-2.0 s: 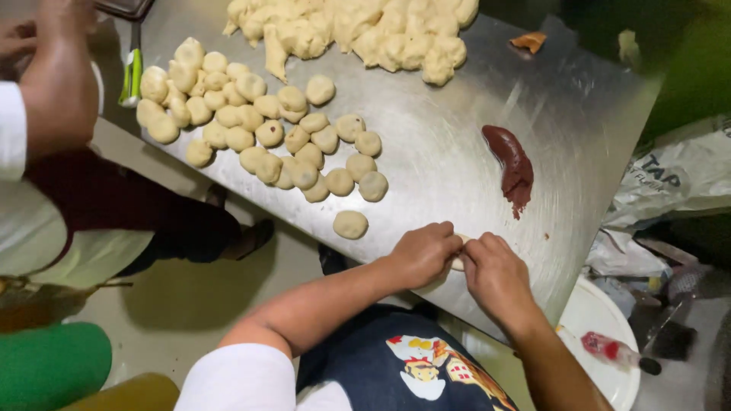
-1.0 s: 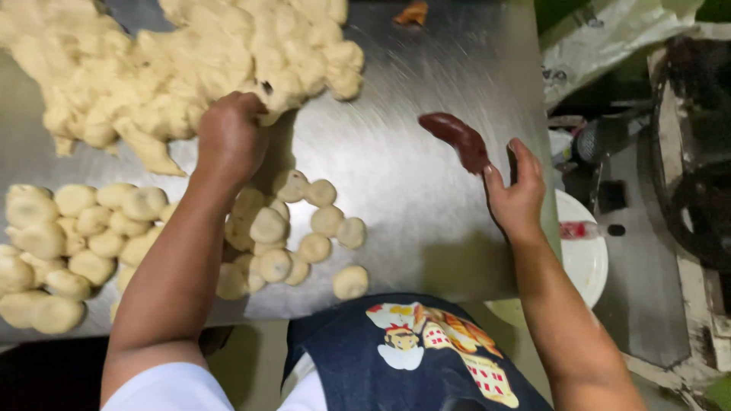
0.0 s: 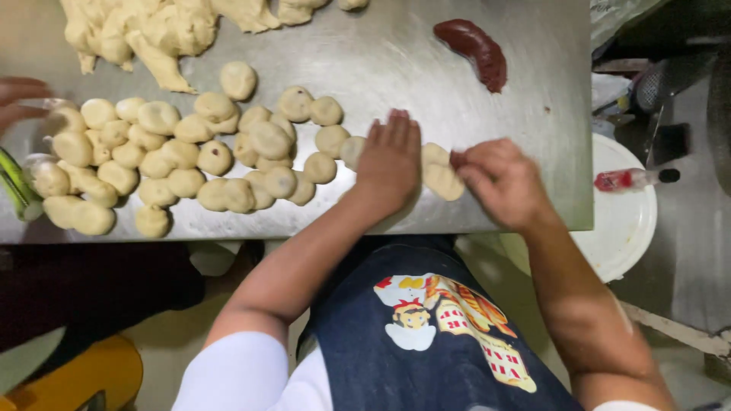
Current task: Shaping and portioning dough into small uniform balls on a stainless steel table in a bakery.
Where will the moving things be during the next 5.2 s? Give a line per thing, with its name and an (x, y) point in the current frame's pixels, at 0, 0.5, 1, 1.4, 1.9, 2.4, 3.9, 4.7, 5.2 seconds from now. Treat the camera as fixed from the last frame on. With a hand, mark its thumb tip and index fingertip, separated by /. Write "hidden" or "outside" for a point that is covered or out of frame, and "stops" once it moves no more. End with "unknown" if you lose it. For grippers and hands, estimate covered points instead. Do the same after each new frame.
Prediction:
dark red filling paste: (476, 50) (476, 50) (476, 50) (476, 50) (476, 50) (460, 52) stops
pale dough piece: (440, 174) (461, 197) (477, 187) (472, 177) (478, 111) hidden hidden hidden hidden
pale dough piece: hidden hidden hidden hidden hidden outside (430, 177) (460, 186) (453, 166)
left hand: (410, 153)/(413, 122) (454, 201)/(459, 196) (472, 181)/(476, 150) (466, 184)/(461, 175) (324, 70)/(322, 49) outside (405, 180)/(413, 148) (459, 195)/(452, 179) (460, 189)/(446, 180)
right hand: (462, 169)/(458, 160) (463, 215)/(462, 173) (488, 186)/(489, 192) (479, 183)/(477, 172) (448, 104)/(503, 123) (447, 84)/(490, 21) (425, 186)/(417, 182) (489, 201)/(454, 176) (469, 194)/(459, 163)

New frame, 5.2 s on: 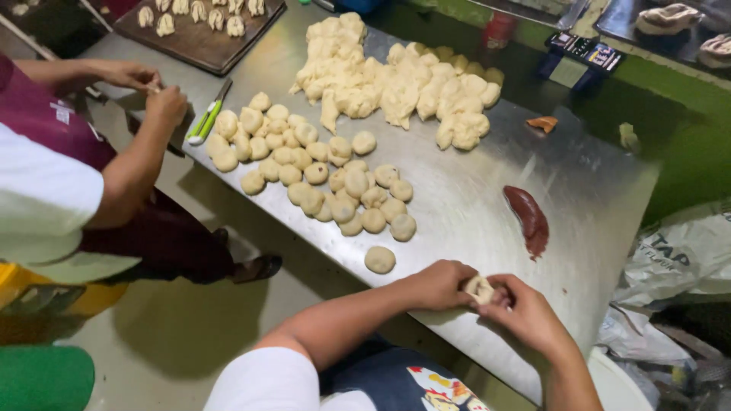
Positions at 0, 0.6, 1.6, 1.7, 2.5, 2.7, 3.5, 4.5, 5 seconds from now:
dark red filling paste: (529, 219) (529, 219) (508, 189) (508, 190) (506, 268) (520, 255) (535, 259) stops
pale dough piece: (480, 290) (486, 297) hidden hidden (288, 73) stops
pale dough piece: hidden hidden hidden hidden (430, 177) (441, 247) (458, 265) (452, 293) (462, 312)
left hand: (474, 304)/(467, 292) (450, 290)/(484, 274) (285, 64)/(273, 53) (301, 69)/(287, 50) (416, 163)/(442, 156) (430, 240)/(455, 232) (453, 320)/(463, 273) (447, 306)/(444, 295) (452, 300)/(447, 299)
right hand: (479, 311)/(485, 285) (504, 328)/(498, 295) (499, 192)/(507, 180) (504, 193)/(509, 181) (496, 272)/(520, 250) (519, 246)/(550, 226) (541, 282)/(557, 273) (455, 311)/(452, 271) (463, 319)/(464, 297)

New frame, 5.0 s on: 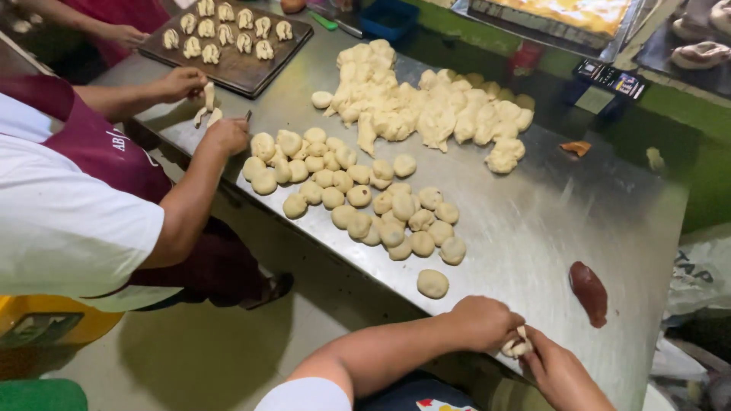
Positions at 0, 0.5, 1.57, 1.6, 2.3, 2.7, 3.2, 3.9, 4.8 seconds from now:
dark red filling paste: (589, 292) (589, 292) hidden hidden (581, 282) (599, 299) (571, 257) stops
pale dough piece: (516, 342) (515, 326) (393, 171) (369, 151) (292, 109) stops
pale dough piece: hidden hidden hidden hidden (510, 148) (500, 254) (511, 300) (514, 304) (508, 322)
left hand: (520, 333)/(509, 331) (504, 331)/(509, 318) (398, 177)/(393, 163) (375, 154)/(369, 141) (513, 171)/(518, 166) (506, 230)/(518, 235) (536, 361)/(541, 311) (502, 301)/(520, 283) (514, 313)/(531, 281)
right hand: (524, 351)/(519, 328) (505, 345)/(515, 317) (566, 278)/(567, 264) (568, 277)/(569, 263) (576, 290)/(586, 274) (591, 315)/(616, 291) (577, 272)/(592, 256) (507, 315)/(529, 300) (527, 317)/(526, 326)

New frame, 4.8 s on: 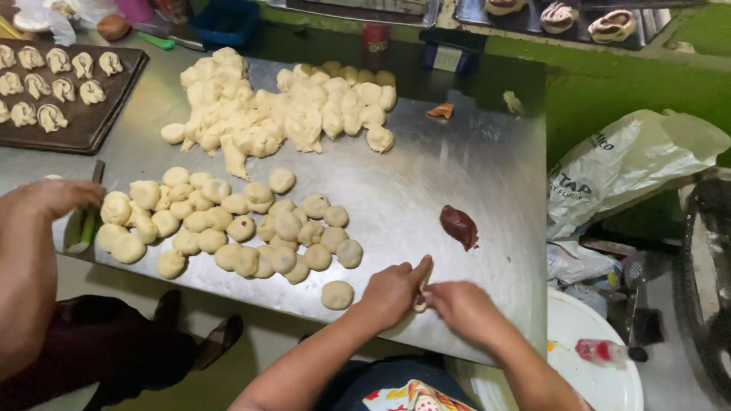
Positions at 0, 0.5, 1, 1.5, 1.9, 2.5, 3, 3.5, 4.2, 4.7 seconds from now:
dark red filling paste: (459, 226) (459, 226) (453, 220) (457, 223) (459, 229) (492, 263) (447, 203) (452, 206) (453, 214) (453, 214)
pale dough piece: (420, 303) (421, 297) (422, 291) (284, 200) (126, 165) stops
pale dough piece: (380, 139) (380, 139) (380, 139) (380, 139) (380, 139) (391, 192) (416, 279) (418, 285) (422, 301) (426, 306)
left hand: (420, 294)/(428, 258) (416, 286)/(412, 284) (428, 277)/(408, 236) (288, 204)/(278, 187) (299, 124)/(284, 109) (375, 174)/(400, 181) (452, 337)/(443, 290) (418, 358)/(424, 300) (423, 329)/(413, 262) (427, 302)/(421, 284)
right hand: (427, 297)/(431, 305) (421, 287)/(425, 292) (453, 258)/(445, 243) (453, 237)/(447, 218) (447, 238)/(446, 218) (483, 280)/(494, 245) (429, 214)/(453, 171) (455, 226)/(460, 223) (426, 313)/(423, 307) (438, 307)/(425, 298)

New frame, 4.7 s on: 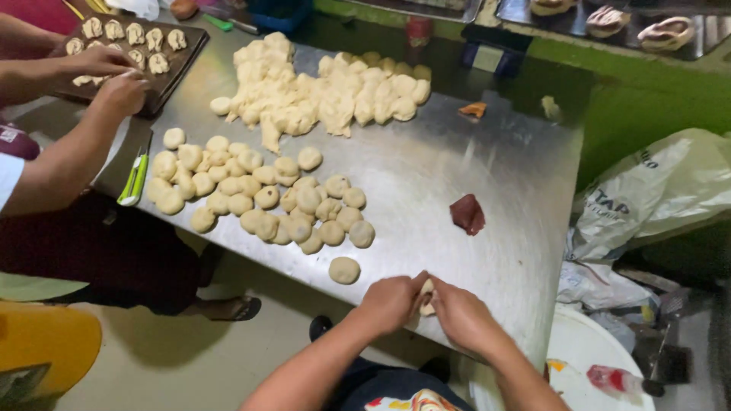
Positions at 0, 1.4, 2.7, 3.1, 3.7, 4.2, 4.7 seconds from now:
pale dough piece: (427, 299) (442, 304) (198, 121) stops
pale dough piece: hidden hidden (375, 195) (429, 262) (427, 289) (450, 297) (442, 275)
left hand: (427, 294)/(424, 277) (436, 312)/(444, 301) (366, 171)/(374, 173) (450, 320)/(443, 272) (408, 295)/(424, 275) (427, 301)/(450, 271) (436, 285)/(441, 270)
right hand: (437, 300)/(426, 291) (444, 218)/(462, 178) (461, 222)/(476, 208) (475, 234)/(481, 226) (417, 292)/(427, 280) (450, 290)/(449, 289) (435, 288)/(441, 274)

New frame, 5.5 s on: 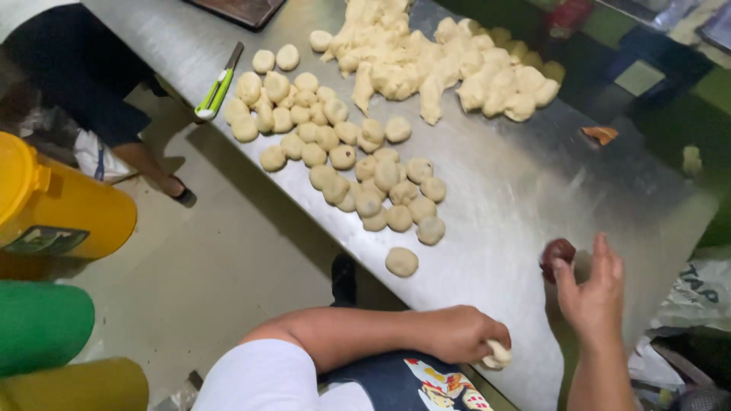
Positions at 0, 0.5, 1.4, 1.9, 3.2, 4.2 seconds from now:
dark red filling paste: (556, 258) (547, 236) (561, 257) (557, 254) (560, 261) (560, 261)
pale dough piece: (496, 355) (274, 46) (274, 46) hidden hidden hidden
pale dough piece: hidden hidden (460, 210) (482, 275) (489, 319) (497, 301)
left hand: (486, 349)/(507, 348) (327, 52)/(314, 24) (452, 193)/(471, 201) (473, 326)/(486, 273) (475, 333)/(482, 321) (481, 320)/(485, 300)
right hand: (560, 264)/(601, 235) (529, 235)/(564, 211) (556, 269)/(569, 266) (548, 274)/(551, 271) (489, 314)/(492, 314) (503, 314)/(511, 294)

